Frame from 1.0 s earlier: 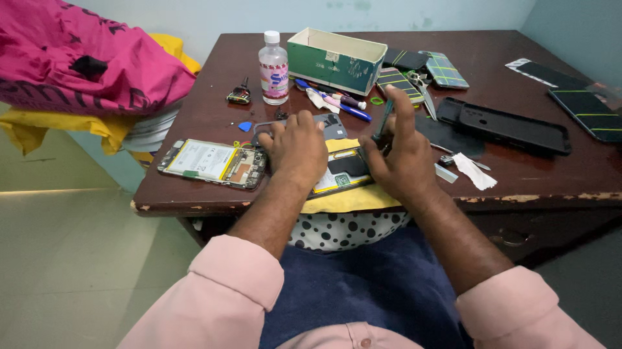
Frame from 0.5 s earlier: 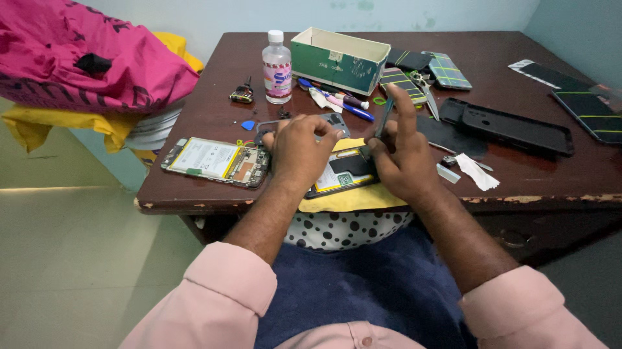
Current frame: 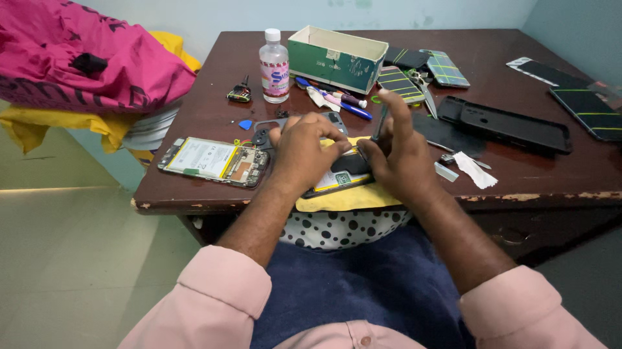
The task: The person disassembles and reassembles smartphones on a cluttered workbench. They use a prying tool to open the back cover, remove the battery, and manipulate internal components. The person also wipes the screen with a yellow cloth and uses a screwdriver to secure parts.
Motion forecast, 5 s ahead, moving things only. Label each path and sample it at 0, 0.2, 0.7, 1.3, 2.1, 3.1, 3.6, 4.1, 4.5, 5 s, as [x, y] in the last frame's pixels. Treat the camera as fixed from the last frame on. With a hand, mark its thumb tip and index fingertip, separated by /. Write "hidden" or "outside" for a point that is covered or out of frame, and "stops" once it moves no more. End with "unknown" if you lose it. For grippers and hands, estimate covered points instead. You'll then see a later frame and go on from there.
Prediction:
teal precision screwdriver: [379, 124] [385, 120] [384, 117] [383, 120] [405, 109] [411, 116] [406, 117] stops
left hand: [347, 149]/[343, 146] [353, 160]/[346, 153] [355, 161]/[347, 157] [354, 160]/[346, 156] [327, 128]/[325, 120] [316, 134]/[318, 123] [304, 134]/[309, 121] [319, 142]/[326, 137] [322, 139]/[324, 140] [316, 126]/[312, 121]
right hand: [365, 147]/[387, 92] [368, 141]/[410, 83] [375, 138]/[411, 81] [369, 142]/[407, 85] [394, 131]/[443, 72] [401, 137]/[435, 76] [397, 144]/[423, 84] [388, 142]/[421, 86] [397, 146]/[420, 90] [390, 141]/[423, 89]

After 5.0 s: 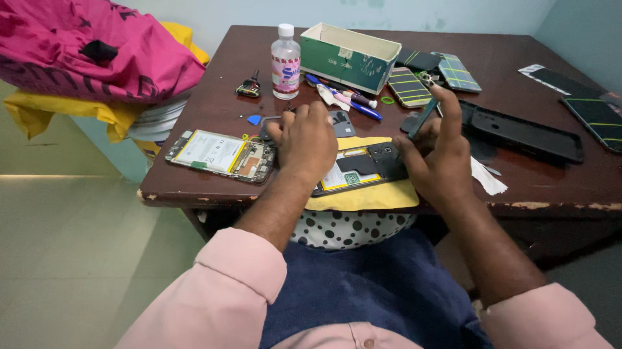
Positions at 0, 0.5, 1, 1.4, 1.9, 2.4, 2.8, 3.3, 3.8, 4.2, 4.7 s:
teal precision screwdriver: [421, 121] [418, 121] [421, 120] [416, 120] [422, 119] [415, 124] [427, 121] [434, 121] [436, 122] [451, 124] [468, 127]
left hand: [327, 123]/[323, 118] [338, 120]/[327, 127] [332, 129]/[334, 124] [332, 129]/[333, 125] [338, 131]/[335, 127] [339, 133]/[339, 129] [400, 159]/[398, 153] [399, 159]/[390, 155] [398, 162]/[392, 155] [399, 146]/[390, 141] [395, 166]/[394, 163]
right hand: [403, 142]/[440, 89] [406, 138]/[438, 82] [409, 133]/[446, 86] [407, 140]/[435, 84] [405, 141]/[446, 87] [406, 143]/[435, 90] [410, 142]/[455, 89] [419, 138]/[469, 87] [415, 141]/[466, 93] [430, 140]/[492, 92] [449, 140]/[510, 101]

